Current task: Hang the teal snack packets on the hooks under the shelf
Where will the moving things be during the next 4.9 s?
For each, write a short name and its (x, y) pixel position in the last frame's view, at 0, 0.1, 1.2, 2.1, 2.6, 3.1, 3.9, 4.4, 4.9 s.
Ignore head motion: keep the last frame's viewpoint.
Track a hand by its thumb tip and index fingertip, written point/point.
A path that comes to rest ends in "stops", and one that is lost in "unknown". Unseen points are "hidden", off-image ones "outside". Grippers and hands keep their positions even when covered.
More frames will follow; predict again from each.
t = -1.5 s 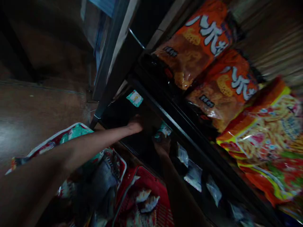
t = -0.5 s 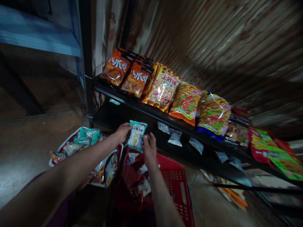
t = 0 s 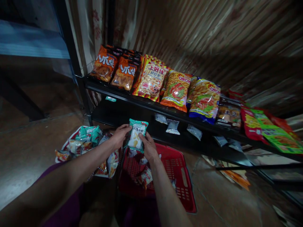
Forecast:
teal snack packet: (137, 135) (136, 133) (129, 119) (132, 122) (132, 122) (130, 121) (131, 122) (128, 120) (130, 122)
left hand: (134, 126)/(131, 126) (133, 123)/(131, 125) (118, 112)/(116, 114) (129, 119)/(130, 118) (126, 111)/(119, 107) (127, 113)/(126, 112) (127, 111)/(124, 114) (122, 111)/(119, 114) (124, 113)/(121, 115)
right hand: (139, 134)/(140, 130) (139, 132)/(140, 129) (133, 128)/(134, 132) (133, 128)/(136, 133) (136, 129)/(137, 130) (134, 132)/(133, 132) (133, 134)/(128, 133) (137, 130)/(138, 127) (134, 129)/(135, 130)

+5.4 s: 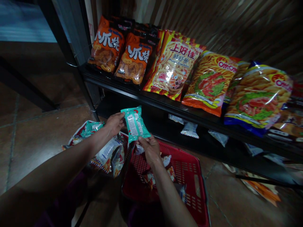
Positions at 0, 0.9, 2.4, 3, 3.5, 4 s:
left hand: (126, 113)/(125, 114) (127, 112)/(125, 113) (126, 119)/(126, 119) (129, 117)/(128, 119) (135, 131)/(132, 130) (135, 126)/(132, 122)
right hand: (139, 137)/(142, 136) (142, 137)/(141, 136) (138, 139)/(140, 127) (143, 135)/(145, 128) (142, 132)/(140, 131) (139, 133)/(139, 130)

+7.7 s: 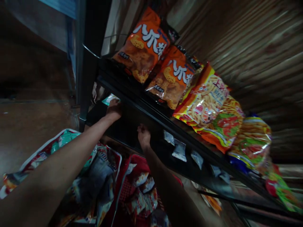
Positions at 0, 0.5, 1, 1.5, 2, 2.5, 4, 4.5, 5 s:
teal snack packet: hidden (82, 147) (82, 147) (82, 147) (82, 147) (82, 147) (110, 156) (129, 167) (139, 168)

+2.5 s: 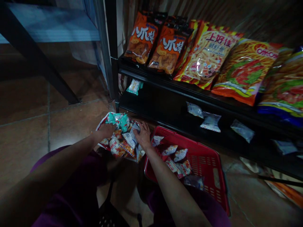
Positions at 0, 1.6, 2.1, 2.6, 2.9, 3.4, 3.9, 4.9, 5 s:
teal snack packet: (121, 121) (138, 121) (151, 125) (159, 126) (163, 126) (157, 122) (153, 114) (157, 112) (157, 112)
left hand: (112, 132)/(116, 128) (121, 124)/(123, 123) (149, 126)/(148, 123) (158, 127)/(156, 122) (163, 124)/(162, 120) (158, 109)/(152, 113) (148, 102)/(144, 106) (157, 115)/(154, 105) (157, 115)/(153, 105)
right hand: (134, 130)/(138, 123) (146, 115)/(146, 115) (161, 120)/(159, 120) (169, 116)/(168, 117) (173, 116)/(173, 117) (169, 115)/(162, 116) (158, 122)/(159, 115) (159, 122)/(164, 114) (159, 122)/(164, 114)

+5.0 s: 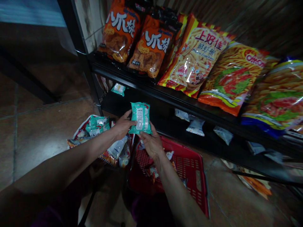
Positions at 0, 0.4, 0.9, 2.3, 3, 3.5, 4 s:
teal snack packet: (140, 118) (141, 119) (138, 120) (131, 126) (134, 127) (139, 123) (138, 122)
left hand: (139, 123)/(136, 110) (139, 121)/(136, 111) (139, 115)/(138, 111) (127, 107)/(125, 110) (128, 110)/(125, 112) (131, 110)/(128, 111) (126, 109)/(125, 110)
right hand: (141, 132)/(147, 120) (141, 132)/(147, 120) (138, 134)/(144, 121) (146, 132)/(144, 133) (146, 132)/(148, 134) (148, 130)/(146, 131) (142, 136)/(144, 133)

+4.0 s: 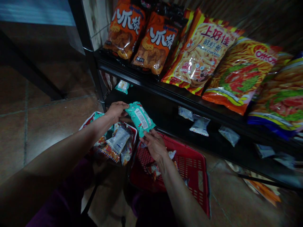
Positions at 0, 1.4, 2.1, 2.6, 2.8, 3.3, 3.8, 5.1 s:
teal snack packet: (141, 119) (137, 125) (139, 124) (139, 126) (140, 126) (139, 126) (139, 125) (142, 121)
left hand: (129, 106)/(128, 106) (132, 110)/(131, 110) (134, 112)/(135, 110) (133, 111)/(134, 111) (134, 110)/(134, 110) (136, 109)/(136, 110) (136, 107)/(134, 109) (134, 101)/(132, 105)
right hand: (144, 132)/(147, 130) (133, 136)/(143, 119) (142, 132)/(146, 121) (146, 132)/(145, 122) (148, 131)/(145, 123) (146, 132)/(144, 122) (147, 131)/(144, 122) (147, 127)/(145, 123)

